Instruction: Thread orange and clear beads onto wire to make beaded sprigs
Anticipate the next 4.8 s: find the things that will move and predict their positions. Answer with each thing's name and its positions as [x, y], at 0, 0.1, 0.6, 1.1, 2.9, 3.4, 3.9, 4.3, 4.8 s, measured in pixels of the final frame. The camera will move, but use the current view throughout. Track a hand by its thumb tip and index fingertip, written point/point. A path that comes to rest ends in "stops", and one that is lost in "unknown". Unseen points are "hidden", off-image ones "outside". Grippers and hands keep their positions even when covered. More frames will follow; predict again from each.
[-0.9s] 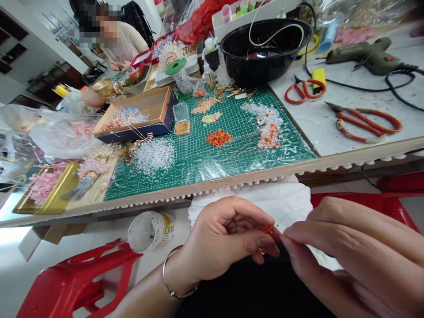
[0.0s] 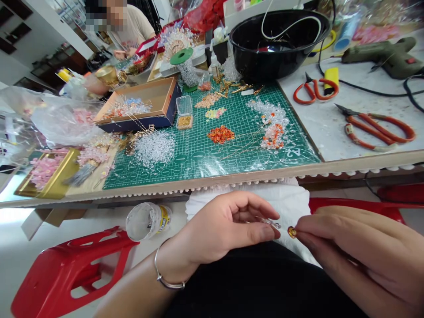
wire sprig with orange and clear beads: [289, 231] [291, 231] [292, 235] [294, 240] [282, 240] [281, 242] [282, 238] [281, 233] [278, 222]
left hand: [290, 244]/[276, 222] [291, 236]/[278, 224] [290, 235]/[279, 228] [288, 239]/[277, 233] [284, 242]/[279, 236] [287, 243]/[279, 236] [285, 242]/[279, 234] [289, 246]/[280, 233] [278, 221]/[268, 215]

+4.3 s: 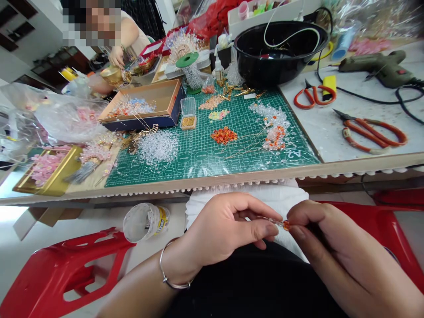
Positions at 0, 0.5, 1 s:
wire sprig with orange and clear beads: [285, 225] [283, 216] [284, 219]
left hand: [294, 236]/[284, 226] [283, 213]/[273, 209] [286, 214]/[278, 212]
right hand: [293, 228]/[292, 236] [285, 214]/[284, 234] [287, 213]/[291, 233]

